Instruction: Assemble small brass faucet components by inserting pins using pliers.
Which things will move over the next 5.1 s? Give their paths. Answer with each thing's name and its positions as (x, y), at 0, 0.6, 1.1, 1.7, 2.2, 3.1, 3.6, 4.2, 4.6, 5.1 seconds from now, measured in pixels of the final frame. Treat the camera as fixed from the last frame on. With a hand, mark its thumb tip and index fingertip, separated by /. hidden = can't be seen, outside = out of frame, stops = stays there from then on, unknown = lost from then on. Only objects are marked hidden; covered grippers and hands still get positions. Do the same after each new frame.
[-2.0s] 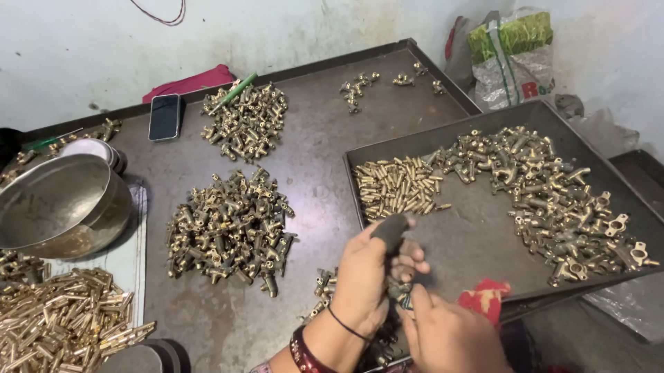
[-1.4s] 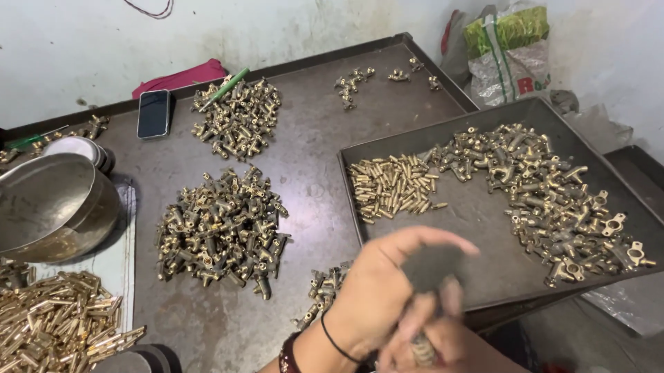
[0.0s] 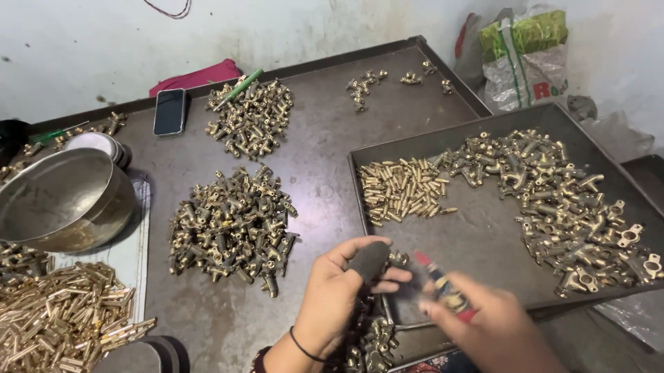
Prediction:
red-tipped pliers with patterned cloth wrap: (448, 294) (409, 338) (471, 283) (533, 227) (499, 228) (411, 312) (418, 332) (474, 234) (453, 214) (449, 287)
brass faucet fitting: (397, 259) (403, 315) (424, 340) (391, 283) hidden hidden hidden hidden hidden hidden
brass faucet fitting: hidden hidden hidden hidden (470, 244) (404, 288) (413, 312) hidden hidden hidden
brass faucet fitting: hidden hidden hidden hidden hidden (457, 220) (457, 220) (457, 220) (449, 224) (392, 250)
left hand: (375, 256)/(390, 245) (427, 255)/(443, 271) (439, 308)/(464, 312) (388, 296)/(396, 275) (396, 260)/(411, 240) (403, 239)/(420, 246) (430, 256)/(461, 255) (387, 283)/(400, 265) (362, 268)/(374, 261) (370, 248)/(384, 239)
right hand: (429, 300)/(433, 281) (394, 345)/(401, 322) (419, 336)/(410, 301) (525, 250)/(544, 233) (475, 254)/(480, 253) (410, 325)/(417, 290) (408, 334)/(406, 303) (454, 249)/(459, 238) (460, 230)/(466, 217) (428, 303)/(429, 285)

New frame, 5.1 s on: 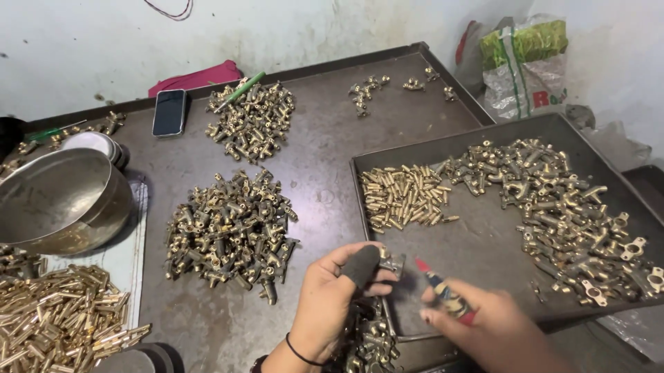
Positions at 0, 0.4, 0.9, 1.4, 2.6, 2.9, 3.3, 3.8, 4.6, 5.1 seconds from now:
red-tipped pliers with patterned cloth wrap: (447, 296) (445, 317) (439, 315) (432, 313) (437, 294) (422, 319) (420, 321) (416, 304) (501, 233) (475, 222)
brass faucet fitting: (390, 262) (406, 285) outside hidden hidden hidden hidden hidden hidden hidden
brass faucet fitting: hidden hidden hidden hidden (367, 246) (386, 269) (386, 293) (375, 285) (357, 271) hidden
left hand: (367, 257)/(381, 248) (379, 279)/(391, 268) (451, 327)/(484, 339) (434, 272)/(450, 255) (366, 258)/(364, 219) (380, 273)/(387, 242) (395, 295)/(410, 287) (409, 250)/(418, 224) (369, 280)/(383, 262) (388, 286)/(381, 235)
right hand: (426, 313)/(427, 294) (435, 340)/(437, 322) (401, 341)/(404, 315) (425, 339)/(452, 282) (426, 297)/(423, 293) (407, 336)/(404, 337) (404, 344)/(407, 338) (407, 322)/(420, 310) (490, 256)/(498, 247) (451, 242)/(450, 240)

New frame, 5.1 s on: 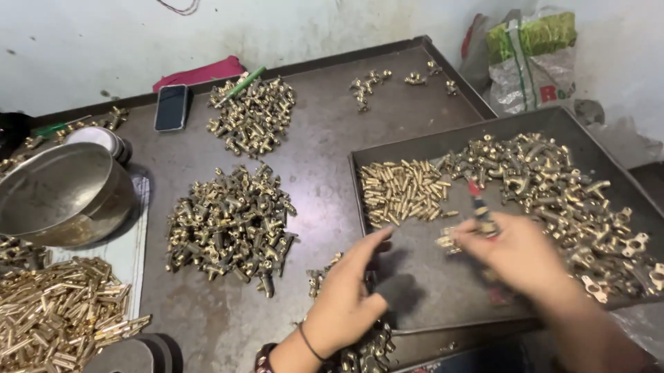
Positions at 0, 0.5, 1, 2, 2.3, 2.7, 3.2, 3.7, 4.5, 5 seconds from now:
red-tipped pliers with patterned cloth wrap: (485, 220) (476, 247) (649, 291) (441, 310) (450, 364) (454, 367) (554, 244) (466, 290) (457, 340) (453, 368)
brass faucet fitting: (449, 241) (440, 286) (441, 289) (442, 297) (450, 336) (460, 344) hidden hidden hidden hidden
brass faucet fitting: hidden hidden hidden hidden hidden hidden hidden (423, 288) (434, 342) (448, 355)
left hand: (395, 280)/(388, 229) (372, 273)/(388, 243) (466, 278)/(462, 266) (456, 250)/(474, 251) (479, 304)/(537, 290) (462, 277)/(485, 262) (377, 302)/(405, 283) (403, 275)/(424, 254) (448, 254)/(486, 271) (499, 315)/(521, 328)
right hand: (459, 239)/(459, 238) (446, 255)/(439, 255) (594, 291)/(575, 279) (442, 317)/(462, 308) (433, 317)/(442, 303) (430, 320)/(441, 296) (557, 265)/(571, 257) (436, 292)/(438, 271) (413, 335)/(417, 322) (435, 327)/(444, 324)

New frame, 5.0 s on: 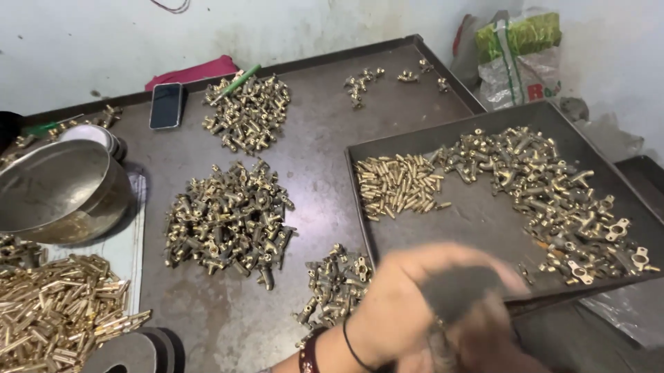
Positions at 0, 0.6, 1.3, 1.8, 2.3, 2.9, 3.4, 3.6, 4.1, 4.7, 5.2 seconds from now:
red-tipped pliers with patterned cloth wrap: (443, 352) (488, 249) (459, 245) (427, 305) (427, 361) (437, 301) (531, 250) (509, 241) (432, 298) (436, 290) (440, 284)
brass faucet fitting: (437, 332) (372, 266) hidden hidden hidden hidden hidden hidden hidden hidden hidden
brass faucet fitting: (480, 276) (480, 276) (400, 254) (384, 258) (415, 333) hidden hidden hidden hidden hidden hidden
brass faucet fitting: hidden hidden hidden hidden hidden hidden hidden (479, 257) (399, 249) (414, 322) (391, 294)
left hand: (485, 292)/(506, 303) (384, 282)/(392, 266) (397, 283)/(399, 243) (375, 265)/(393, 243) (443, 279)/(469, 282) (414, 265)/(430, 253) (360, 263)/(374, 249) (366, 240)/(382, 228) (379, 257)/(395, 221) (443, 271)/(471, 266) (438, 256)/(459, 246)
right hand: (426, 313)/(435, 310) (493, 272)/(502, 264) (437, 266)/(439, 262) (412, 320)/(408, 306) (470, 323)/(489, 314) (435, 315)/(443, 312) (552, 267)/(559, 265) (498, 261)/(501, 245) (414, 316)/(414, 301) (402, 315)/(406, 299) (424, 308)/(440, 302)

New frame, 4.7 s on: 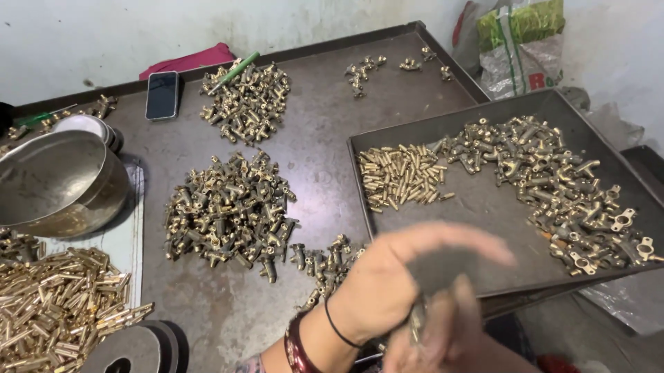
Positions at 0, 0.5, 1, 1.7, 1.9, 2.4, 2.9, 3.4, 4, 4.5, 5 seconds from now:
red-tipped pliers with patterned cloth wrap: (437, 284) (440, 278) (471, 273) (538, 234) (517, 239) (492, 236) (469, 242) (452, 249) (447, 299) (460, 296) (417, 299)
brass faucet fitting: (417, 319) (392, 290) (377, 271) hidden hidden hidden hidden hidden hidden hidden hidden
brass faucet fitting: hidden hidden hidden hidden hidden hidden (468, 265) (421, 240) (399, 272) (398, 272) (410, 268)
left hand: (447, 267)/(476, 262) (441, 251)/(463, 241) (376, 280)/(391, 266) (342, 288)/(348, 259) (329, 273)/(341, 247) (368, 258)/(367, 249) (418, 273)/(431, 263) (412, 265)/(417, 228) (393, 289)/(413, 264) (389, 291)/(416, 269) (399, 236)/(413, 218)
right hand: (403, 310)/(406, 293) (424, 302)/(441, 296) (448, 283)/(444, 279) (548, 256)/(558, 251) (525, 265)/(541, 255) (506, 259)/(508, 247) (482, 263)/(475, 237) (429, 266)/(433, 253) (440, 311)/(438, 286) (452, 315)/(453, 299) (417, 331)/(416, 317)

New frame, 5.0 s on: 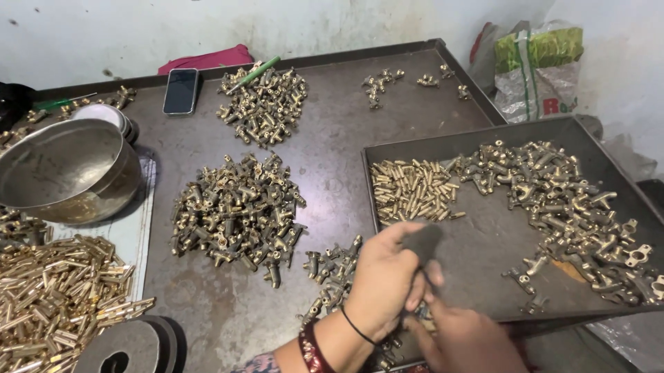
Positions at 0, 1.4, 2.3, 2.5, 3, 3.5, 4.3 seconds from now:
red-tipped pliers with patterned cloth wrap: (425, 314) (488, 279) (480, 280) (470, 296) (417, 304) (473, 278) (539, 247)
brass faucet fitting: hidden hidden (434, 255) (426, 260) (421, 283) (432, 332) hidden
left hand: (415, 249)/(430, 232) (415, 266)/(434, 248) (414, 260)/(433, 250) (401, 267)/(420, 251) (432, 228)/(453, 229) (460, 270)/(486, 268) (394, 277)/(406, 263)
right hand: (424, 347)/(423, 332) (473, 302)/(470, 294) (454, 276)/(464, 250) (459, 300)/(473, 270) (425, 316)/(426, 301) (419, 334)/(420, 325) (538, 263)/(555, 258)

